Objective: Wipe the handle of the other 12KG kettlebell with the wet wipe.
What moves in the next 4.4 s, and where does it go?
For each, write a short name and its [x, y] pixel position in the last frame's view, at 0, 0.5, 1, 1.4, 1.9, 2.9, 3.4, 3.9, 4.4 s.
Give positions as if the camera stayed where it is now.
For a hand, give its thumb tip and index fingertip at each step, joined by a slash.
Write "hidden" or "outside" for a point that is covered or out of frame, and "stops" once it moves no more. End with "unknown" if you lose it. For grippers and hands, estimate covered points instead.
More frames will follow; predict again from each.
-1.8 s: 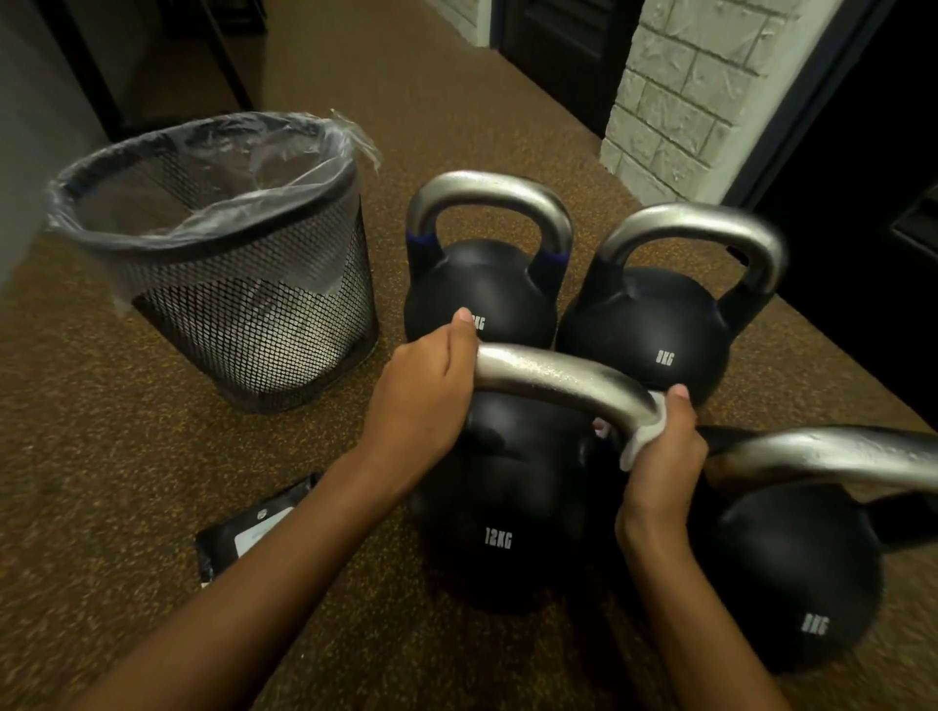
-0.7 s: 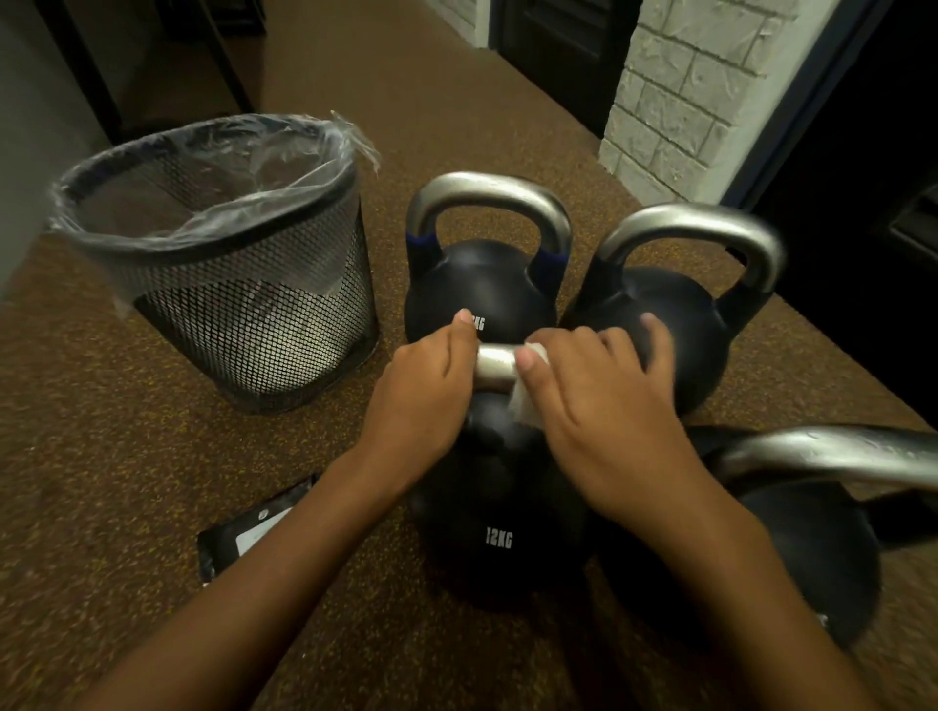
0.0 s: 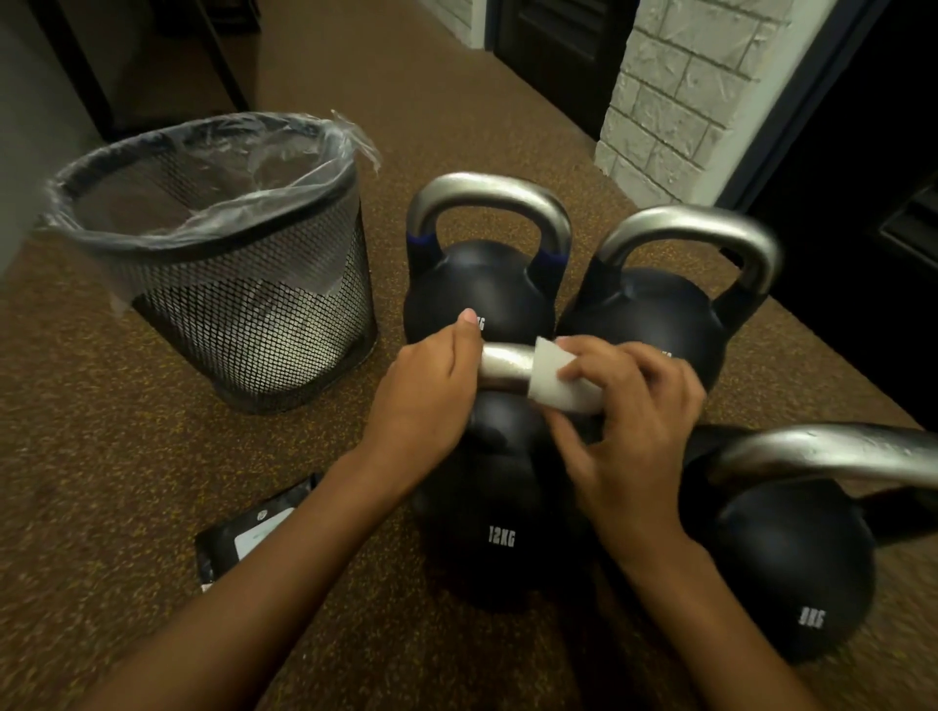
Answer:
white wet wipe: [558, 377] [620, 408] [640, 419] [633, 410] [623, 384] [598, 425] hidden hidden hidden
right hand: [548, 396]/[570, 365] [599, 413]/[638, 401] [603, 416]/[662, 409] [593, 416]/[647, 397] [629, 398]/[619, 355] [655, 342]/[598, 377] [519, 334]/[517, 357] [511, 342]/[504, 355] [601, 332]/[581, 361]

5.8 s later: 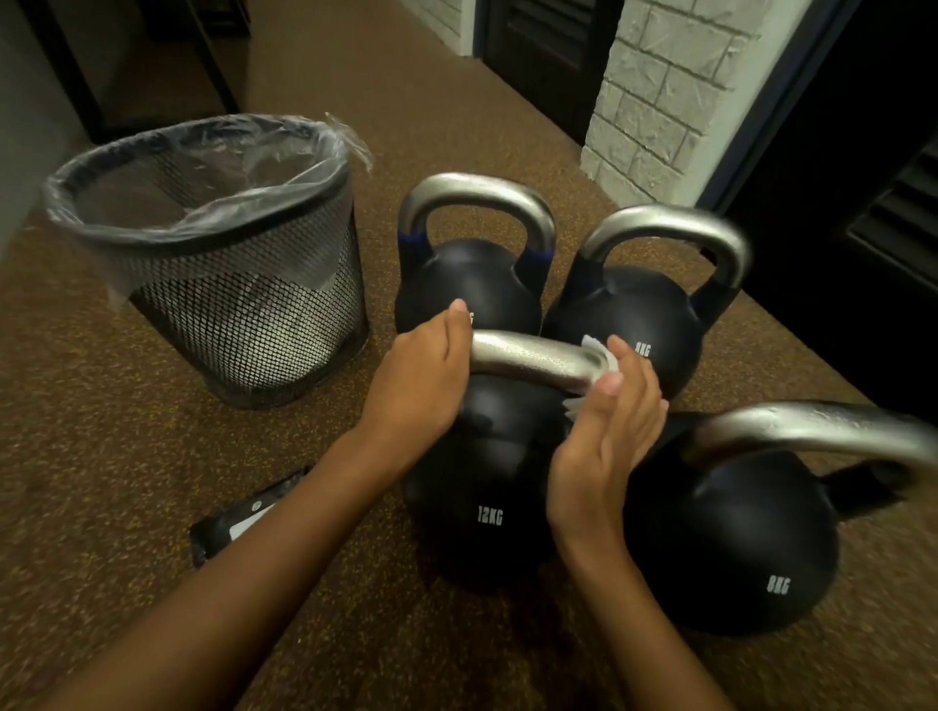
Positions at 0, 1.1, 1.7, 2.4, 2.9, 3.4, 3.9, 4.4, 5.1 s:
white wet wipe: [595, 367] [587, 352] [575, 406] hidden hidden [608, 383] [601, 375] [586, 368] [576, 387]
right hand: [625, 386]/[619, 335] [619, 336]/[574, 342] [613, 293]/[559, 360] [544, 322]/[552, 351] [574, 330]/[539, 340] [604, 417]/[636, 345] [586, 403]/[620, 345] [583, 405]/[608, 336] [532, 303]/[538, 352]

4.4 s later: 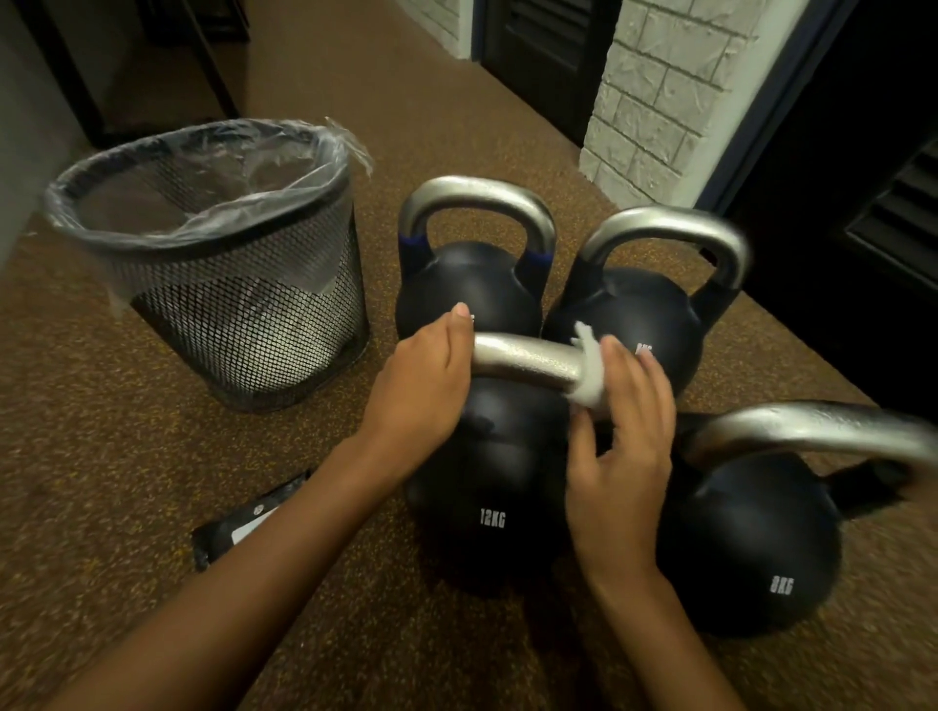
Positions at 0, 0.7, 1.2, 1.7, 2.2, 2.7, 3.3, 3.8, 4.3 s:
white wet wipe: [588, 369] [578, 389] [571, 401] [596, 397] [623, 393] [605, 380] [569, 365] [603, 384] [670, 339]
left hand: [463, 301]/[473, 359] [464, 303]/[479, 348] [463, 304]/[483, 340] [465, 301]/[480, 353] [465, 304]/[480, 346] [463, 304]/[482, 338] [463, 304]/[482, 345] [523, 321]/[519, 324] [689, 322]/[682, 283]
right hand: [585, 406]/[610, 338] [534, 305]/[539, 354] [578, 328]/[564, 335] [512, 312]/[505, 288] [665, 378]/[616, 371] [624, 401]/[635, 344] [569, 397]/[589, 344] [597, 416]/[620, 350] [679, 355]/[710, 263]

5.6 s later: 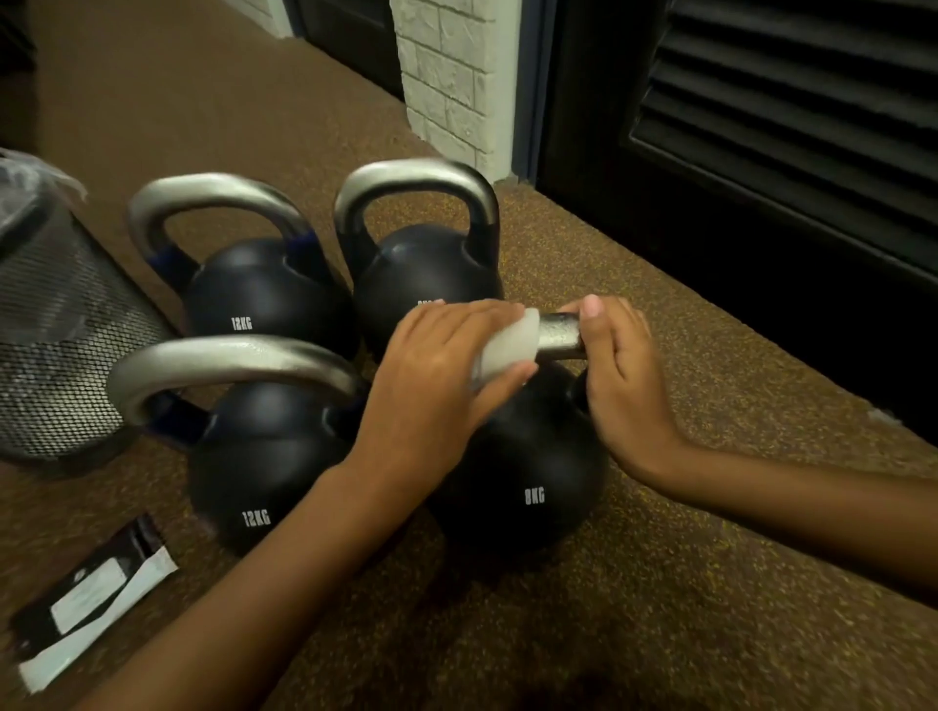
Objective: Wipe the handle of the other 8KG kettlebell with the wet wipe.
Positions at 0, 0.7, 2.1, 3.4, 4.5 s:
white wet wipe: [509, 343] [446, 361] [427, 376] [483, 392] [500, 347]
left hand: [534, 360]/[516, 309] [476, 380]/[429, 341] [459, 388]/[413, 359] [456, 301]/[467, 322] [507, 306]/[483, 328]

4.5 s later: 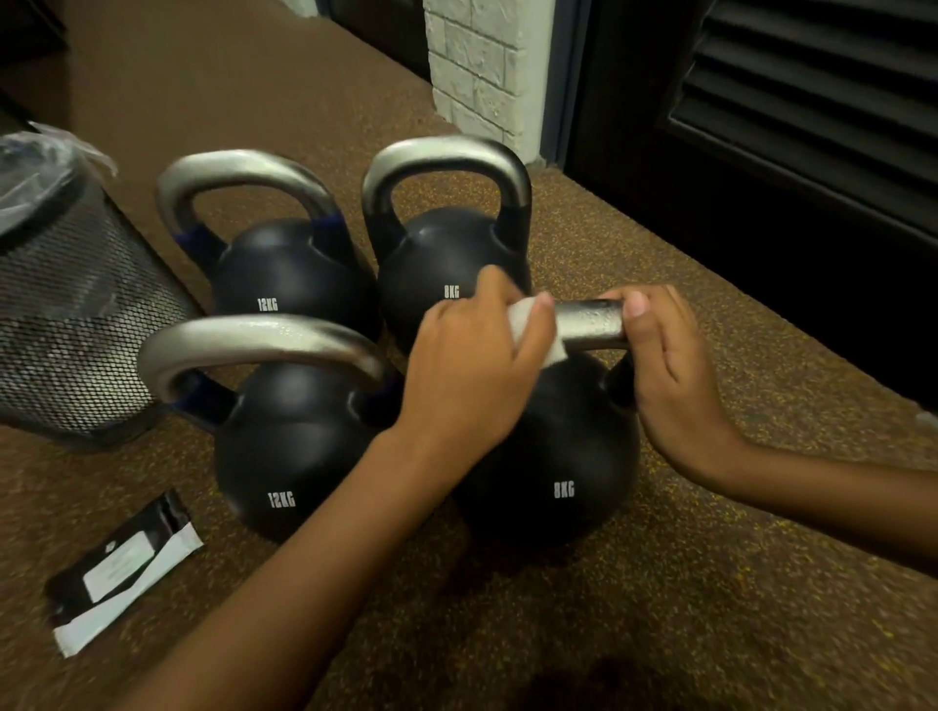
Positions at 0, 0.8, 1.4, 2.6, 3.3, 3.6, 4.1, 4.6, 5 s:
white wet wipe: [536, 333] [547, 337] [538, 335] [488, 354] [473, 360] [538, 339] [454, 379] [486, 365] [531, 359]
left hand: [546, 290]/[519, 313] [569, 294]/[551, 315] [579, 315]/[553, 319] [508, 366]/[501, 297] [496, 370]/[481, 301] [520, 342]/[551, 296] [499, 378]/[462, 334] [488, 279]/[519, 330] [533, 271]/[520, 312]

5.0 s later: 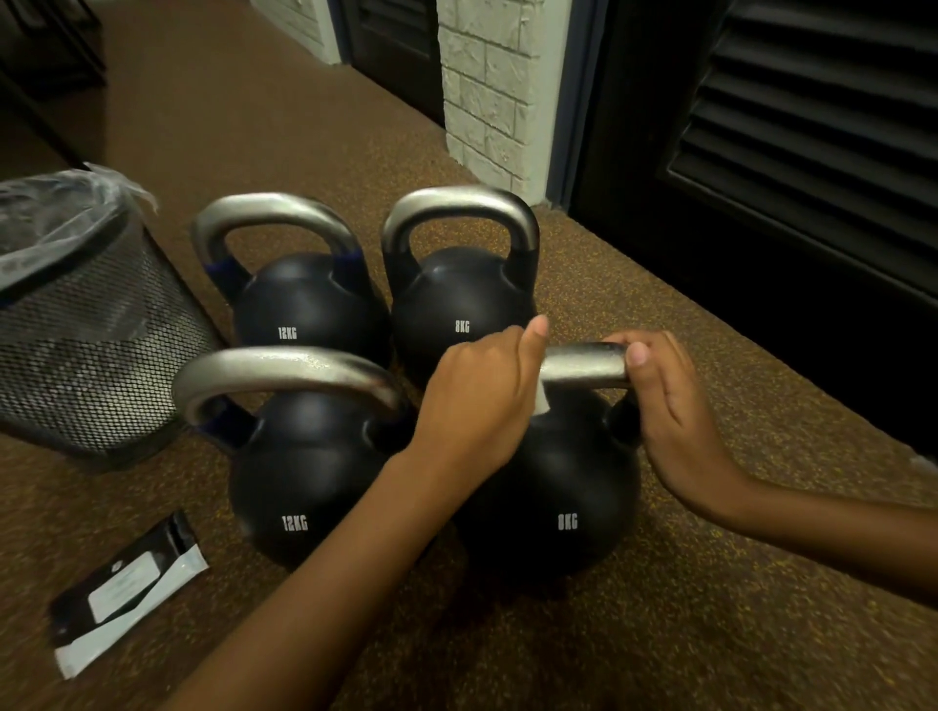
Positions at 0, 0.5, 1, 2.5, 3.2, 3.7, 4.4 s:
white wet wipe: [539, 396] [577, 388] [576, 386] hidden hidden [602, 374] [651, 390]
left hand: [544, 316]/[530, 351] [550, 334]/[559, 272] [547, 336]/[550, 298] [573, 325]/[559, 357] [480, 313]/[504, 365] [481, 323]/[500, 371] [478, 321]/[503, 370]
right hand: [639, 346]/[603, 341] [641, 346]/[606, 339] [639, 346]/[603, 339] [637, 344]/[603, 336] [505, 354]/[514, 359] [577, 305]/[569, 349] [656, 339]/[632, 339]

